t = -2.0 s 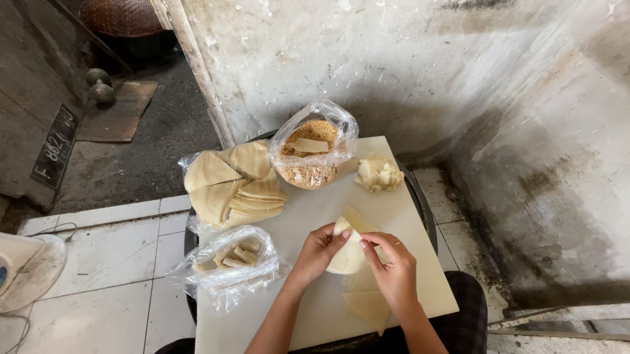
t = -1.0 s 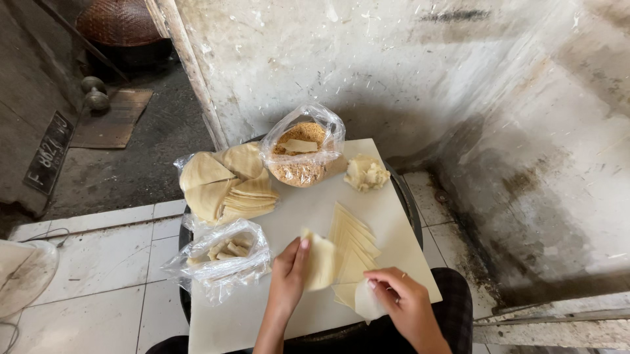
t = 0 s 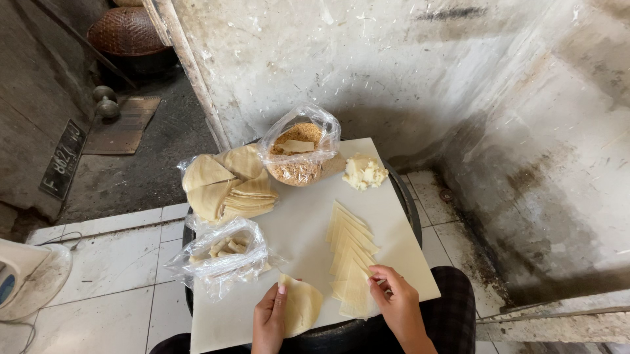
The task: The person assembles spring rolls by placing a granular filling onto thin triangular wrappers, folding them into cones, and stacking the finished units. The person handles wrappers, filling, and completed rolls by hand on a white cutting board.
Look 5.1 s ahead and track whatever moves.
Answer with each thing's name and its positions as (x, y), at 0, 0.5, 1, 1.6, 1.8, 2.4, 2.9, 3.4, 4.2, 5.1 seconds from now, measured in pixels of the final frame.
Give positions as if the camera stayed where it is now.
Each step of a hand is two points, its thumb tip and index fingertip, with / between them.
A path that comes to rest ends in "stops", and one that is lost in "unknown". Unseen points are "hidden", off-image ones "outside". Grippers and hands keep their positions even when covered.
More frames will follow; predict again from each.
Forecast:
small stack of triangular wrappers: (300, 305) (316, 300) (326, 297) (283, 291) (283, 288) (272, 291) stops
left hand: (282, 287)/(298, 282) (278, 291)/(305, 277) (301, 294)/(313, 274) (276, 291)/(261, 269) (271, 288)/(260, 268) (360, 325)/(351, 305) (344, 313)/(334, 301) (324, 286)/(319, 281) (320, 289)/(317, 284) (325, 288)/(318, 277)
right hand: (370, 282)/(372, 269) (370, 282)/(374, 270) (335, 304)/(341, 301) (365, 297)/(364, 285) (369, 293)/(368, 284) (368, 297)/(367, 284) (368, 295)/(366, 281) (379, 201)/(377, 190) (383, 204)/(362, 188) (376, 206)/(364, 194)

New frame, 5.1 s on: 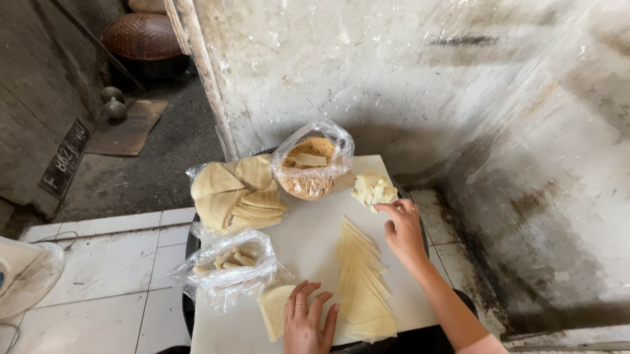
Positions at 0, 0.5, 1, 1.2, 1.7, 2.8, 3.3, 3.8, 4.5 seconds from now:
left hand: (334, 304)/(327, 293) (362, 298)/(344, 267) stops
right hand: (387, 221)/(376, 209) (381, 288)/(365, 284) (395, 286)/(373, 269) (399, 277)/(365, 276) (400, 265)/(358, 275) (394, 247)/(353, 241) (403, 262)/(363, 251) (394, 290)/(360, 285) (405, 287)/(365, 284)

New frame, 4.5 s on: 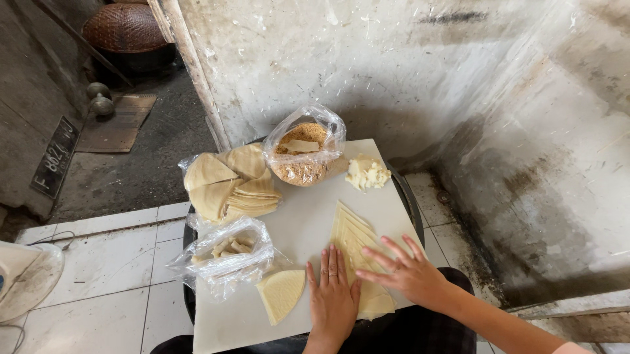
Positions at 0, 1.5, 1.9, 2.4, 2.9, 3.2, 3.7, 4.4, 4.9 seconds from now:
left hand: (358, 279)/(337, 251) (349, 263)/(336, 236) stops
right hand: (400, 268)/(360, 267) (387, 224)/(342, 222) (395, 198)/(365, 180) (380, 197)/(358, 185) (371, 236)/(345, 228) (382, 228)/(357, 220) (387, 214)/(339, 220) (374, 207)/(340, 196) (382, 226)/(357, 211)

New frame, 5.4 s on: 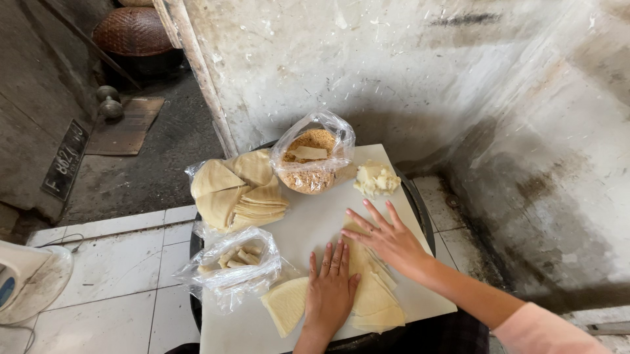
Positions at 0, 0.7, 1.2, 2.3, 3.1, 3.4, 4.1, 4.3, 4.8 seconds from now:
left hand: (358, 275)/(344, 246) (359, 276)/(345, 246) (358, 275)/(344, 245) (356, 275)/(342, 246) (368, 286)/(342, 245) (359, 279)/(339, 247) (355, 279)/(336, 247) (364, 298)/(341, 258) (365, 301)/(340, 260)
right hand: (392, 238)/(346, 229) (384, 257)/(346, 234) (403, 243)/(369, 215) (395, 277)/(362, 253) (414, 296)/(369, 261) (398, 295)/(370, 263) (379, 332)/(381, 296) (367, 347)/(374, 297) (403, 345)/(395, 307)

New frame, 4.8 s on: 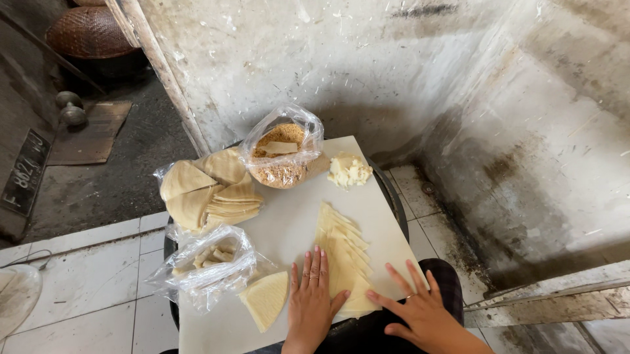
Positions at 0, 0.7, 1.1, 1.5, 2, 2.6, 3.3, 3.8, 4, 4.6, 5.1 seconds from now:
thin triangular wrapper: (356, 296) (352, 300) (351, 295) (355, 293) (355, 293) (355, 293) (355, 293) (352, 292) (350, 292) (373, 272) (387, 246)
left hand: (348, 290)/(321, 253) (359, 318)/(352, 288) (356, 319)/(337, 313) (348, 303)/(334, 302) (349, 304)/(334, 302) (343, 305)/(333, 306) (349, 304)/(329, 294) (347, 303)/(338, 303) (336, 298)/(333, 293) (331, 291)/(328, 290) (327, 299)/(318, 277)
right hand: (385, 328)/(375, 293) (380, 321)/(365, 294) (380, 304)/(367, 294) (393, 298)/(368, 294) (400, 313)/(377, 310) (380, 330)/(357, 297) (372, 341)/(373, 324) (361, 317)/(355, 290) (358, 318)/(349, 286) (391, 272)/(392, 259) (405, 240)/(405, 231)

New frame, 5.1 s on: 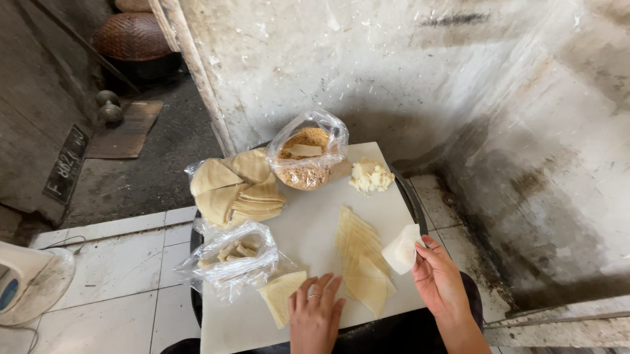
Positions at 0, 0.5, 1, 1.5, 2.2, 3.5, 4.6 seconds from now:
thin triangular wrapper: (403, 250) (358, 226) (318, 263) (318, 265) (317, 261) (320, 266) (320, 266)
small flat cream-colored scoop: (306, 150) (306, 150) (306, 150) (306, 150) (306, 150) (306, 150) (300, 138)
left hand: (341, 298)/(333, 275) (310, 305)/(298, 278) (300, 290)/(295, 274) (310, 292)/(304, 292) (310, 281)/(296, 275) (312, 284)/(297, 273) (313, 283)/(305, 274)
right hand: (421, 244)/(422, 236) (362, 231)/(370, 213) (330, 290)/(320, 273) (333, 273)/(327, 257) (327, 281)/(327, 250) (342, 217)/(340, 210) (307, 130)/(304, 129)

